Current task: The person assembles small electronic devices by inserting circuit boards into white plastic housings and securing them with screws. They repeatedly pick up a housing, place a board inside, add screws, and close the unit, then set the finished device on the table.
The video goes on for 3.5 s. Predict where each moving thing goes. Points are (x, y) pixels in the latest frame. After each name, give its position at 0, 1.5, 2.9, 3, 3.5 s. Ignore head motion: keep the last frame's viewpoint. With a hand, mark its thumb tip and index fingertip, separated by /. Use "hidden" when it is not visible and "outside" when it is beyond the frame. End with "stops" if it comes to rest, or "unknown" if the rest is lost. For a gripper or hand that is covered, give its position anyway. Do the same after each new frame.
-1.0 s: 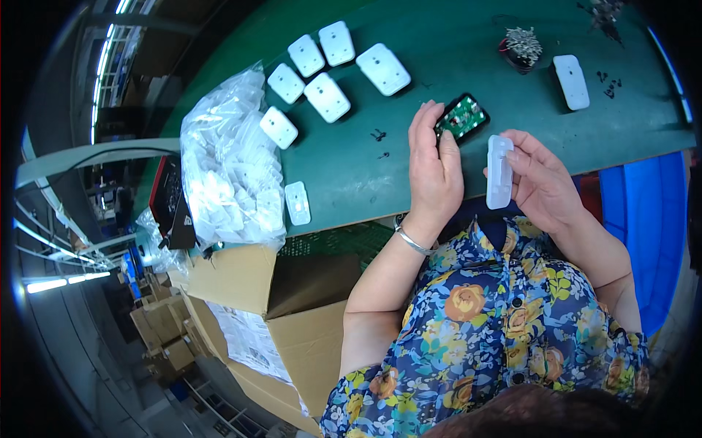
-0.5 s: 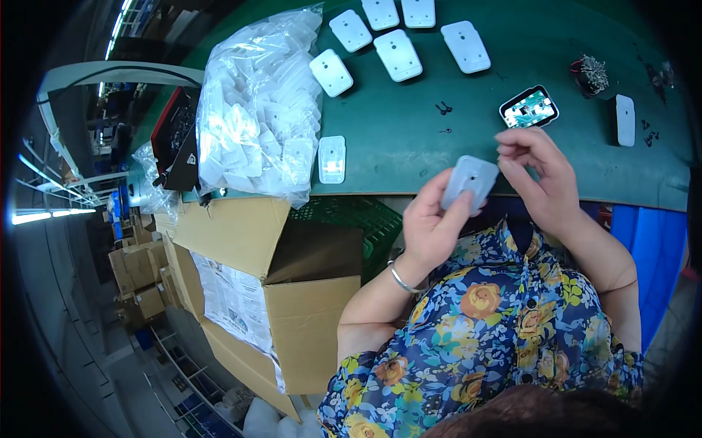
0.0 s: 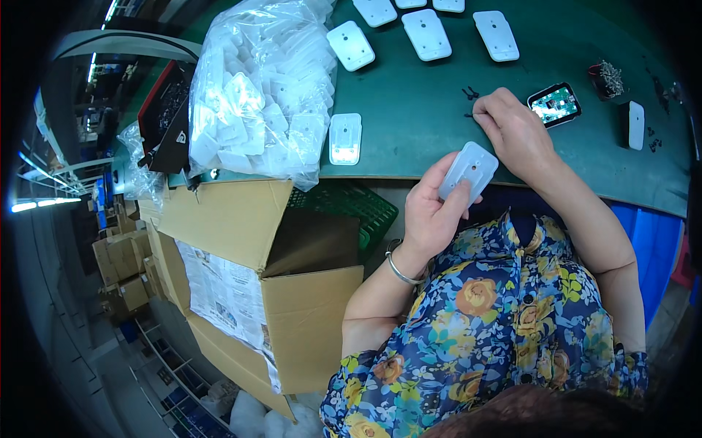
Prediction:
white plastic housing cover: (468, 174) (512, 176) (586, 163) (574, 155) (579, 160)
black housing with green circuit board: (554, 105) (554, 105) (554, 105) (559, 107) (563, 131)
small black plastic button: (468, 115) hidden (604, 158) (591, 150) (596, 154)
left hand: (464, 184)/(460, 153) (509, 187)/(514, 164) (541, 154)/(530, 101) (528, 133)/(519, 80) (546, 161)/(524, 103)
right hand: (480, 116)/(482, 113) (544, 187)/(542, 175) (613, 145)/(576, 118) (601, 135)/(567, 113) (603, 140)/(572, 120)

